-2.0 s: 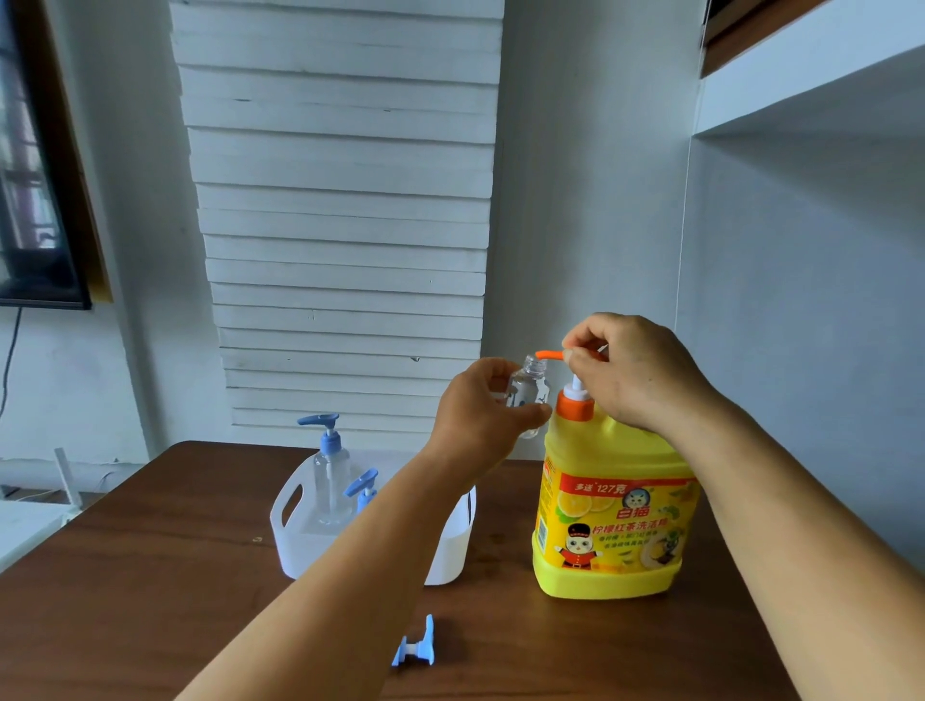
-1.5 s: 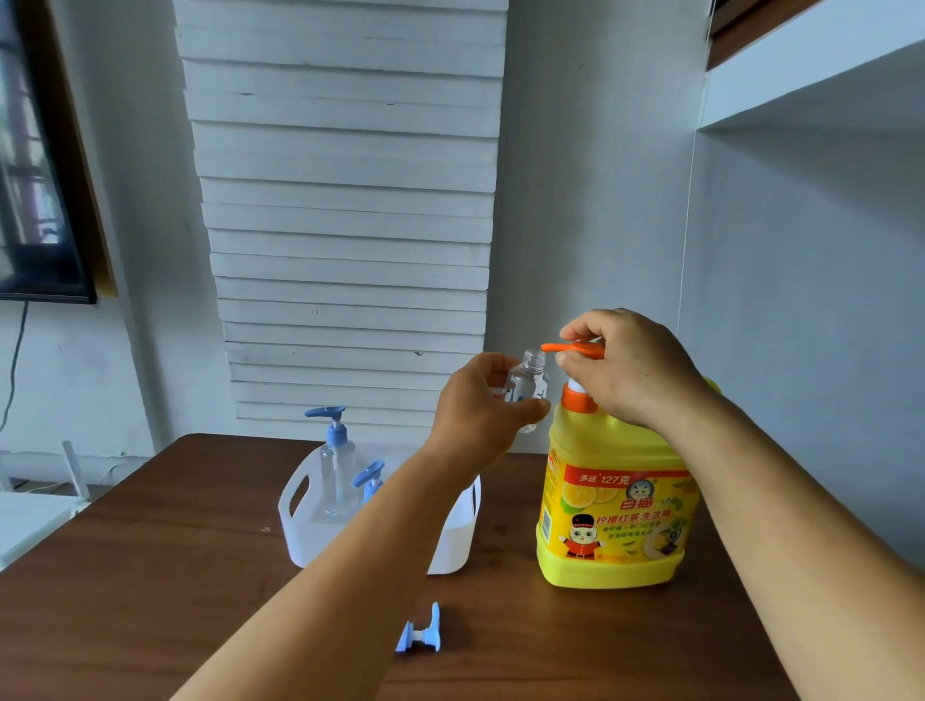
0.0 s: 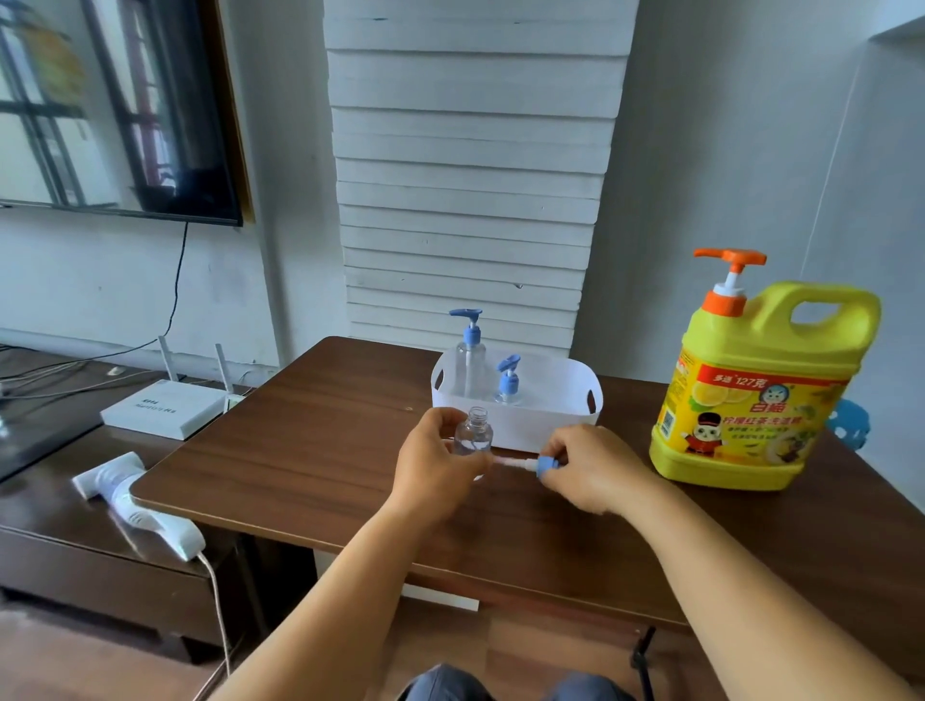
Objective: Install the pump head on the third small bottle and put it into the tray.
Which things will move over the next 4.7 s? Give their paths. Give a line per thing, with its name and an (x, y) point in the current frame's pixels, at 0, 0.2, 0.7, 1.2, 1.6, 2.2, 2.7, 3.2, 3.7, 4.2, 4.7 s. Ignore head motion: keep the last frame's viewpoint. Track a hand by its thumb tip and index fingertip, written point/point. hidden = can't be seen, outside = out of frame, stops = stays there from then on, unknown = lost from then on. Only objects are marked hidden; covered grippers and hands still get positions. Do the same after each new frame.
small clear bottle: (473, 437) (482, 442) (499, 464) stops
blue pump head with tube: (545, 464) (555, 419) (540, 405) (520, 356) (528, 362) (505, 414) stops
left hand: (491, 454)/(470, 414) (499, 457)/(481, 421) (506, 421)/(499, 377) (503, 383)/(502, 379) (517, 454)/(498, 416) (516, 457)/(508, 427) (515, 463)/(505, 434) stops
right hand: (539, 468)/(539, 463) (551, 427)/(551, 418) (529, 408)/(533, 408) (503, 369)/(507, 348) (515, 377)/(520, 368) (495, 428)/(493, 413) (481, 424)/(494, 418) (480, 425)/(492, 416) (491, 423)/(490, 414) (485, 427)/(486, 417) (479, 427)/(493, 423)

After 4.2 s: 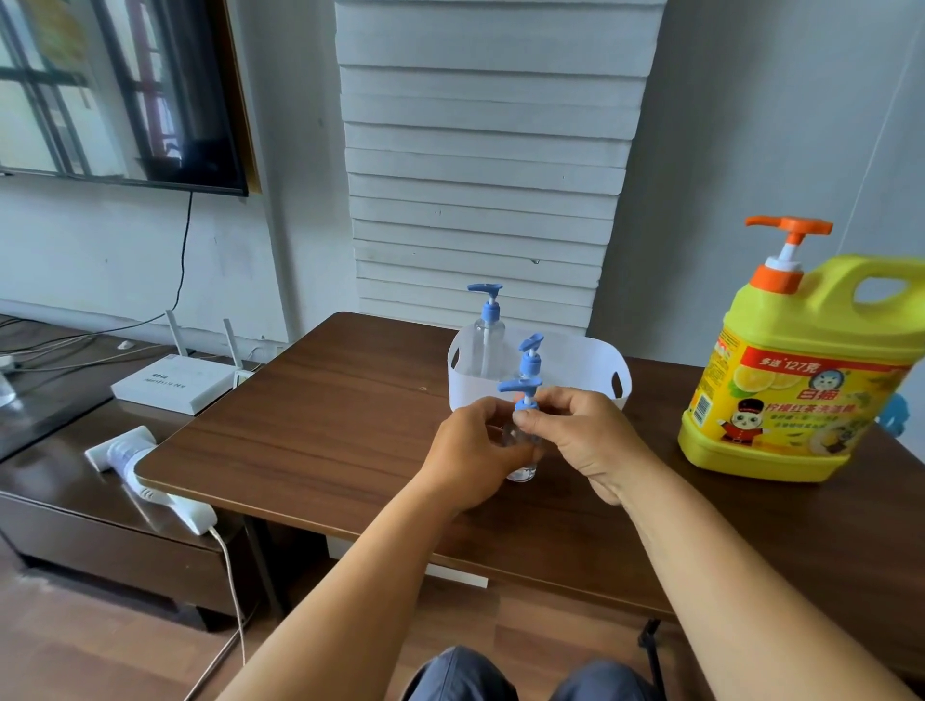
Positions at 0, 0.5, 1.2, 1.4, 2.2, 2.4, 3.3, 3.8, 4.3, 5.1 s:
small clear bottle: (522, 454) (521, 454) (522, 455) (524, 453) (525, 451) (525, 451) (525, 451) (525, 451) (533, 410) (538, 360)
blue pump head with tube: (526, 397) (528, 396) (531, 397) (531, 395) (535, 402) (535, 402) (535, 402) (535, 402) (549, 361) (546, 333)
small clear bottle with blue pump: (529, 369) (529, 369) (529, 369) (529, 369) (529, 369) (529, 369) (512, 351) (513, 342) (512, 350) (512, 350)
left hand: (542, 450)/(528, 415) (540, 452)/(524, 418) (541, 453)/(526, 420) (543, 451)/(529, 420) (510, 328)/(508, 296) (492, 301)/(484, 257) (482, 283)/(480, 287) (496, 270)/(469, 263) (482, 354)/(479, 366) (465, 356)/(464, 341)
right hand: (507, 409)/(508, 399) (500, 410)/(516, 405) (506, 410)/(510, 402) (509, 410)/(511, 397) (555, 334)/(548, 320) (529, 324)/(546, 311) (514, 319)/(511, 317) (510, 301)/(515, 308) (543, 346)/(537, 349) (554, 321)/(552, 325)

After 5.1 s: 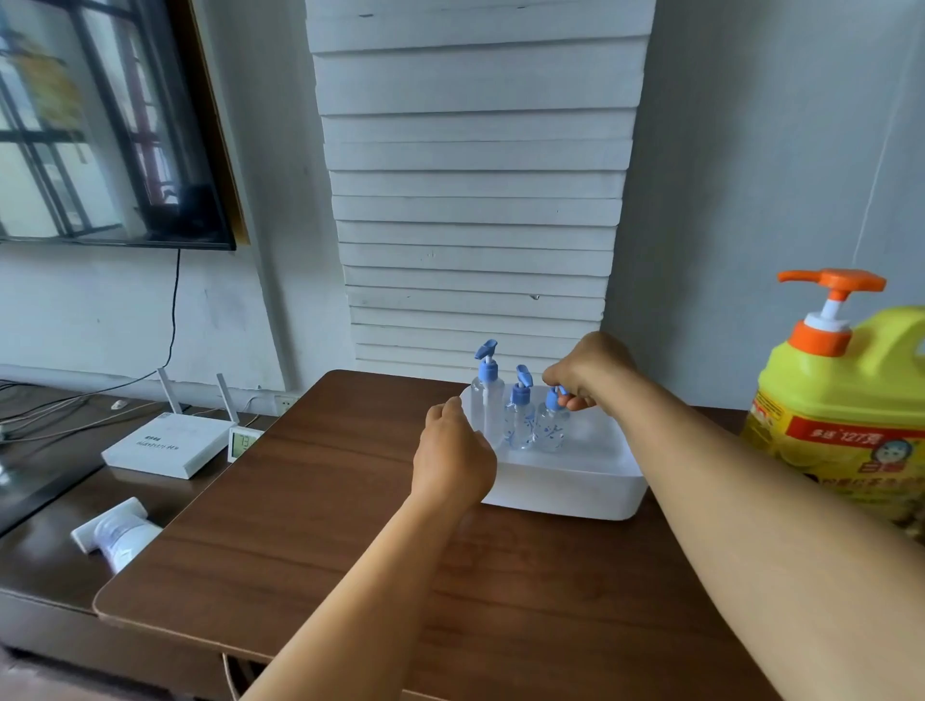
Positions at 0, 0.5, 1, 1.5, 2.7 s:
small clear bottle: (551, 428) (553, 430) (553, 430) (475, 395) (467, 382)
blue pump head with tube: (556, 396) (560, 392) (560, 392) (479, 361) (470, 350)
white plastic tray: (556, 457) (557, 457) (550, 457) (472, 416) (458, 398)
tall clear bottle with blue pump: (487, 399) (487, 399) (487, 399) (411, 375) (410, 359)
small clear bottle with blue pump: (520, 419) (520, 419) (520, 419) (442, 388) (437, 373)
left hand: (468, 430)/(466, 409) (470, 429)/(471, 426) (449, 443)/(482, 427) (382, 403)/(389, 384) (379, 372)/(385, 382)
right hand: (565, 381)/(563, 388) (605, 348)/(628, 337) (649, 459)/(631, 431) (551, 412)/(541, 394) (533, 375)/(549, 370)

